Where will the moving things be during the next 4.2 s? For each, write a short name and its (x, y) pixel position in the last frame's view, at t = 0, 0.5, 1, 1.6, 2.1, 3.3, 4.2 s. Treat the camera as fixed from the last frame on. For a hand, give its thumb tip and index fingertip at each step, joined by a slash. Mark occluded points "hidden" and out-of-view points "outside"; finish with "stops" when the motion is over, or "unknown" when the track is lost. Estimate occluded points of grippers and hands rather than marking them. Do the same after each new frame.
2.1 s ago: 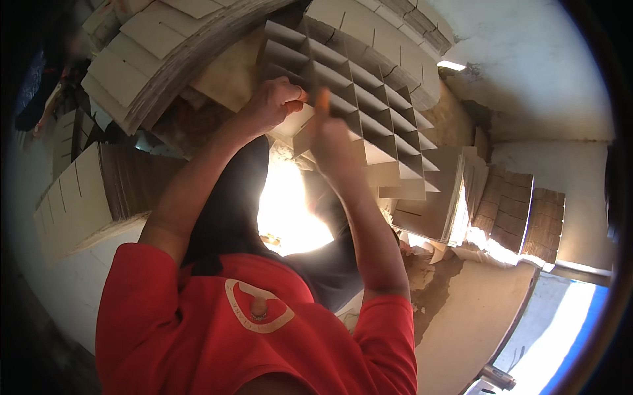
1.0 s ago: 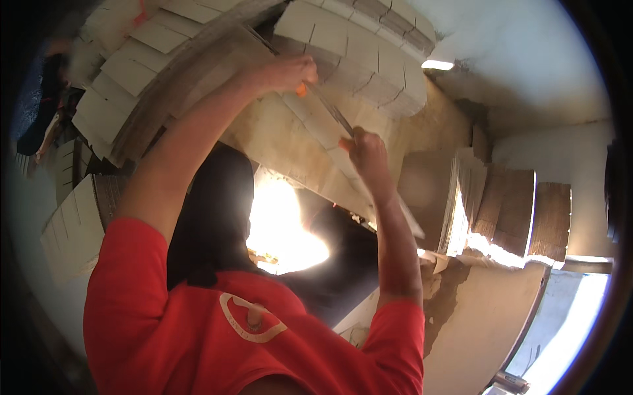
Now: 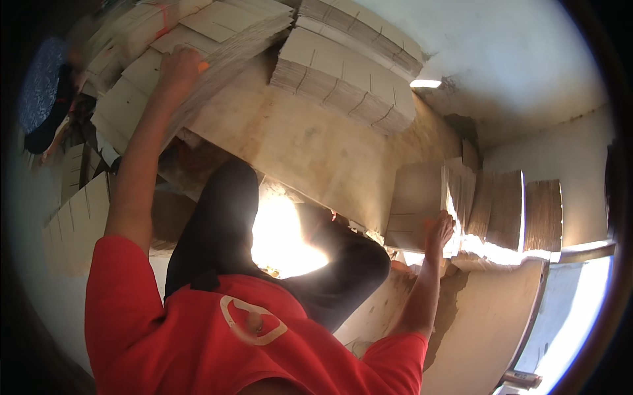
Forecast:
short slotted cardboard sheet: (415, 205) (426, 203) (452, 133) (432, 138) (435, 135) (423, 132) (425, 128)
long slotted cardboard strip: (346, 67) (346, 67) (343, 64) (344, 71) (334, 85) (345, 141) (340, 141)
left hand: (199, 66)/(193, 62) (280, 80)/(274, 75) (368, 95)/(371, 78) (369, 95)/(374, 93) (360, 106)/(369, 102) (361, 95)/(363, 89) (366, 111)/(375, 106)
right hand: (431, 219)/(440, 214) (453, 207)/(456, 213) (445, 163)/(446, 163) (426, 157)/(424, 160) (421, 167)/(422, 158) (405, 153)/(402, 154) (401, 162)/(399, 160)

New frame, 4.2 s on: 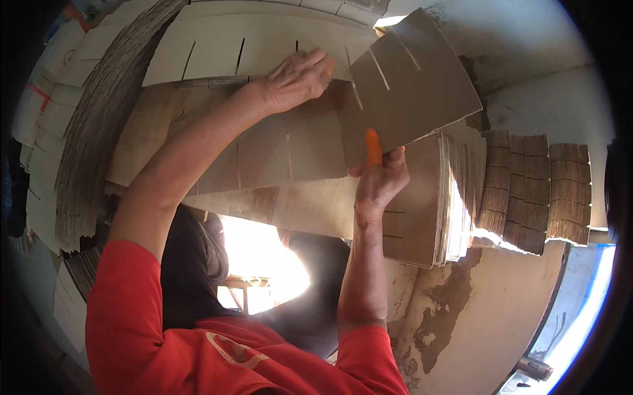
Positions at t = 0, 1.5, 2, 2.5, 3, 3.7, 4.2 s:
short slotted cardboard sheet: (408, 91) (385, 99) (381, 96) (382, 93) (386, 95) stops
long slotted cardboard strip: (272, 143) (272, 189) (274, 190) hidden hidden hidden hidden
long slotted cardboard strip: (262, 47) (272, 146) (269, 148) (269, 155) (235, 161) hidden hidden
long slotted cardboard strip: hidden (253, 45) (250, 51) (255, 61) (255, 102) (288, 137) (288, 137)
left hand: (310, 82)/(323, 70) (298, 68)/(302, 67) (303, 69)/(308, 62) (304, 84)/(316, 73) (318, 148)/(320, 140) (299, 64)/(303, 61) (311, 52)/(316, 44)
right hand: (374, 151)/(370, 150) (371, 142)/(367, 150) (366, 140)/(365, 156) (366, 138)/(367, 158) (379, 141)/(380, 155) (381, 140)/(383, 161) (375, 143)/(380, 167)

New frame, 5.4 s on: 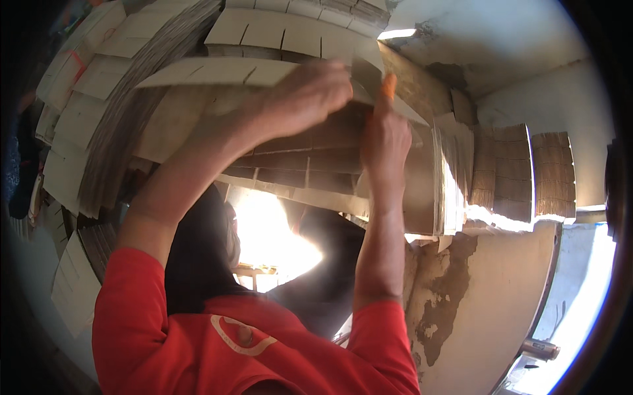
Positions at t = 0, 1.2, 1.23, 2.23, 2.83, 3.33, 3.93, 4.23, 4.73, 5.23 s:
short slotted cardboard sheet: (368, 94) (372, 152) stops
long slotted cardboard strip: (287, 180) (304, 157) (304, 157) (286, 161) stops
long slotted cardboard strip: (287, 160) (295, 135) (295, 135) (295, 135) (295, 135) (284, 136) (284, 133) (284, 129) (285, 130) (279, 134)
long slotted cardboard strip: (287, 138) (297, 123) (297, 123) (297, 123) (285, 111) (275, 104) stops
long slotted cardboard strip: (272, 74) (292, 80) (293, 81) (275, 73) stops
short slotted cardboard sheet: (415, 183) (413, 183) (415, 175) (390, 132) (371, 124) (354, 123) (336, 120) (324, 123) (322, 134) (324, 137)
left hand: (333, 100)/(337, 96) (266, 87)/(283, 79) (273, 93)/(291, 85) (284, 153)/(285, 147) (281, 119)/(283, 110) (277, 123)/(276, 119) (278, 123)/(279, 119) (279, 120)/(280, 116) (279, 121)/(280, 115) (295, 152)/(296, 147)
right hand: (379, 119)/(394, 79) (430, 191)/(441, 191) (430, 190)/(440, 192) (425, 138)/(441, 110) (406, 132)/(423, 102) (391, 129)/(404, 97) (370, 124)/(376, 94) (352, 135)/(361, 91) (360, 149)/(357, 105) (359, 156)/(362, 105)

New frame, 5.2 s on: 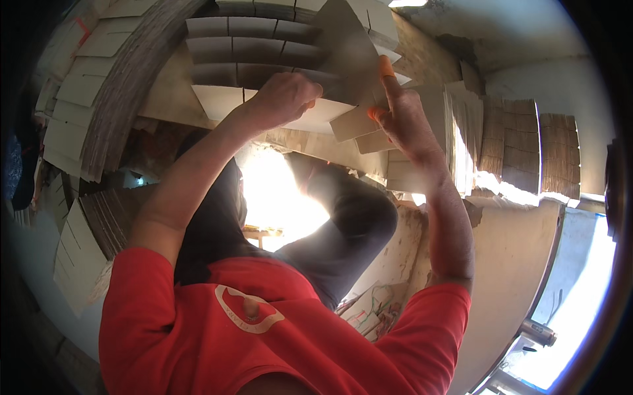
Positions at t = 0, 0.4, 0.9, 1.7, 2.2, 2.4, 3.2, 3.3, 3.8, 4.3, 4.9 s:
long slotted cardboard strip: (295, 112) (299, 116) (305, 115) (292, 115) (291, 110) (290, 109) (297, 108) (293, 110) (298, 113) (317, 114) (316, 115)
short slotted cardboard sheet: (351, 71) (354, 96) stops
short slotted cardboard sheet: (410, 158) (410, 158) (429, 139) (341, 57) (326, 55) (323, 53) (305, 59) (302, 60) (296, 56) (305, 77) (305, 77)
left hand: (308, 104)/(310, 99) (304, 106)/(309, 94) (262, 100)/(264, 80) (268, 103)/(267, 95) (270, 101)/(269, 93) (271, 100)/(270, 92) (269, 97)/(269, 88) (268, 97)/(268, 88) (268, 99)/(268, 92) (268, 100)/(271, 85) (248, 100)/(251, 81)
right hand: (373, 109)/(377, 59) (376, 122)/(394, 96) (446, 156)/(456, 154) (382, 82)/(402, 46) (370, 72)/(380, 34) (368, 68)/(375, 30) (319, 84)/(322, 43) (316, 83)/(319, 43) (317, 87)/(312, 42) (409, 126)/(427, 114) (446, 154)/(456, 159)

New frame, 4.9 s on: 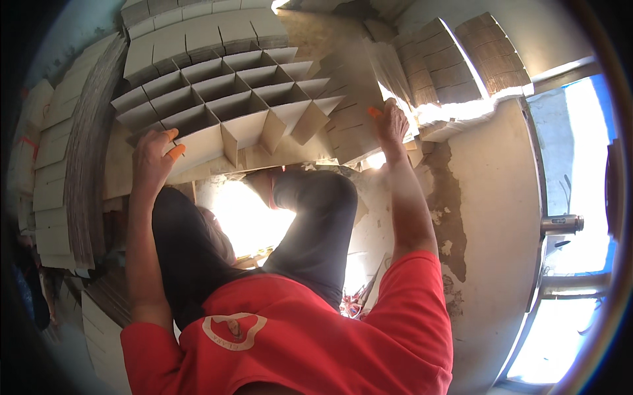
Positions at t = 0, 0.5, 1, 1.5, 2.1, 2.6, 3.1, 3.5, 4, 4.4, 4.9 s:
short slotted cardboard sheet: (302, 91) (302, 91) (302, 91) (302, 91) (302, 91) (302, 91) (302, 91) (302, 91) (286, 95) hidden hidden
long slotted cardboard strip: (239, 133) (215, 139) (208, 153) (211, 152) (220, 153) (215, 142) (216, 142) (219, 136) (220, 127) hidden hidden
long slotted cardboard strip: (229, 109) (229, 109) (229, 109) (229, 109) (229, 109) (229, 109) (229, 109) (229, 109) (213, 109) hidden hidden
short slotted cardboard sheet: (211, 114) (211, 114) (211, 114) (211, 114) (211, 114) (211, 114) (211, 114) (211, 114) (218, 99) hidden hidden
short slotted cardboard sheet: (354, 107) (246, 61) (186, 84) (181, 84) (176, 99) (161, 105) (165, 104) (172, 109) (188, 121) hidden hidden
left hand: (177, 148)/(172, 132) (165, 152)/(163, 142) (172, 146)/(170, 140) (175, 144)/(174, 137) (175, 147)/(175, 138) (175, 141)/(174, 133) (175, 140)/(175, 133) (175, 140)/(175, 134) (176, 124)/(166, 79) (176, 106)/(176, 94) (61, 134)/(55, 113)
right hand: (375, 108)/(387, 107) (278, 48)/(293, 3) (200, 77)/(198, 37) (190, 74)/(187, 43) (186, 99)/(177, 69) (177, 125)/(168, 103) (188, 118)/(175, 102) (185, 144)/(179, 123) (249, 68)/(271, 43) (240, 108)/(248, 102) (348, 79)/(361, 56)

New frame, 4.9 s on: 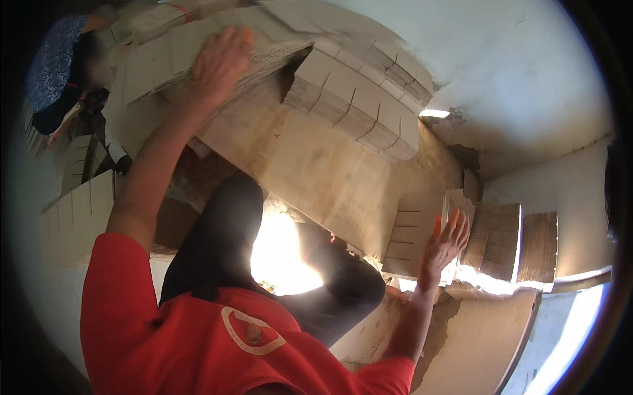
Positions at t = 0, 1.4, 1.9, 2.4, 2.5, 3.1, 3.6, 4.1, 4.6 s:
short slotted cardboard sheet: (413, 232) (459, 171) (451, 176) (432, 177) (429, 173) (436, 176) (436, 172) (434, 168) (426, 166)
long slotted cardboard strip: (356, 97) (373, 100) (364, 101) (366, 102) (363, 98) (367, 113) (360, 122) (356, 148) (352, 168)
left hand: (232, 58)/(244, 39) (362, 123)/(368, 105) (366, 124)/(368, 120) (376, 121)/(370, 114) (375, 117)/(368, 111) (378, 135)/(380, 136) (374, 147)/(374, 146) (363, 189)/(367, 185) (375, 128)/(380, 119)
right hand: (440, 219)/(459, 210) (450, 206)/(453, 210) (442, 198)/(439, 198) (423, 200)/(422, 193) (421, 198)/(420, 192) (424, 197)/(422, 194) (420, 192)/(419, 190) (413, 193)/(412, 187) (405, 195)/(405, 186)

